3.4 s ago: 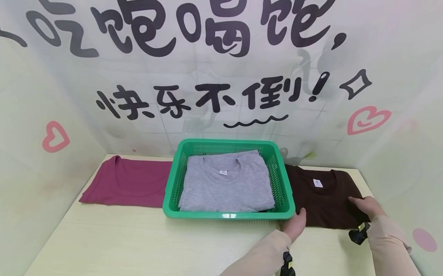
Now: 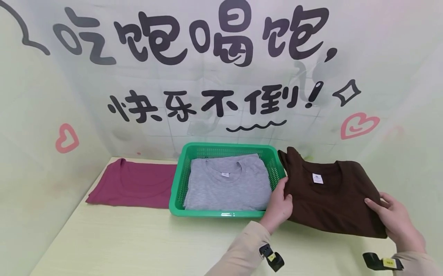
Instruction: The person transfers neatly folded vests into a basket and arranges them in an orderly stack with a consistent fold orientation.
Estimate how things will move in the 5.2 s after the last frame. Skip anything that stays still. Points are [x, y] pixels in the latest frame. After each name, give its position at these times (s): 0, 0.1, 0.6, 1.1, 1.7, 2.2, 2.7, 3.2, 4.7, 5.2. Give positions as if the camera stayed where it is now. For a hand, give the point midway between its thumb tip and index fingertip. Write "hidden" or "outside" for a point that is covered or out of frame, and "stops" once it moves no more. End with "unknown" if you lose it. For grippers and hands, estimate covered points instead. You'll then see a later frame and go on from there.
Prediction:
folded dark brown vest: [331, 195] [326, 192] [303, 185] [276, 179] [251, 176] [239, 177] [234, 179] [232, 181] stops
left hand: [283, 184] [277, 183] [253, 176] [229, 172] [206, 171] [195, 174] [191, 175] [190, 174] [188, 179] [182, 184]

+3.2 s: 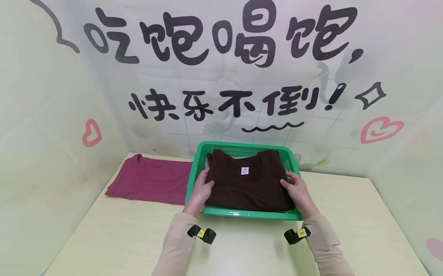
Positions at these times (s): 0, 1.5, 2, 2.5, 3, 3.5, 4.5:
left hand: [205, 173] [204, 178] [198, 183] [163, 192] [127, 202] [122, 201] [126, 184]
right hand: [275, 176] [277, 185] [273, 189] [229, 214] [185, 234] [164, 230] [170, 204]

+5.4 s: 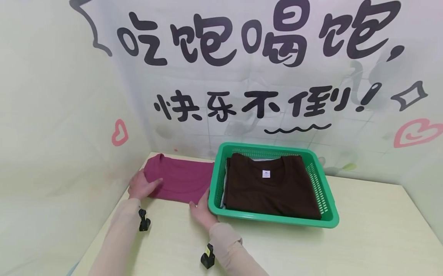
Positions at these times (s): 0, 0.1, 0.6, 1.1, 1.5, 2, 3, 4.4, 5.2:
folded magenta vest: [177, 179] [177, 179] [177, 179] [176, 179] [174, 184] [174, 185] [164, 182] [197, 166] [236, 167]
left hand: [147, 175] [147, 175] [145, 180] [142, 179] [139, 180] [138, 179] [128, 171] [150, 152] [185, 150]
right hand: [195, 190] [196, 189] [197, 186] [202, 185] [201, 187] [199, 185] [184, 180] [229, 164] [272, 168]

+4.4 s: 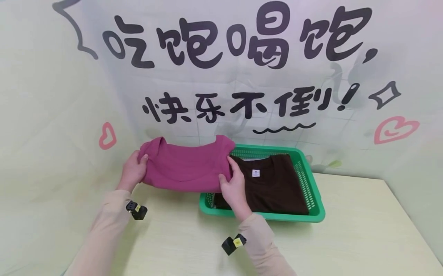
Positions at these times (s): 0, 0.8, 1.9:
folded magenta vest: [186, 166] [223, 167] hidden
left hand: [139, 154] [175, 152] unknown
right hand: [218, 164] [260, 167] unknown

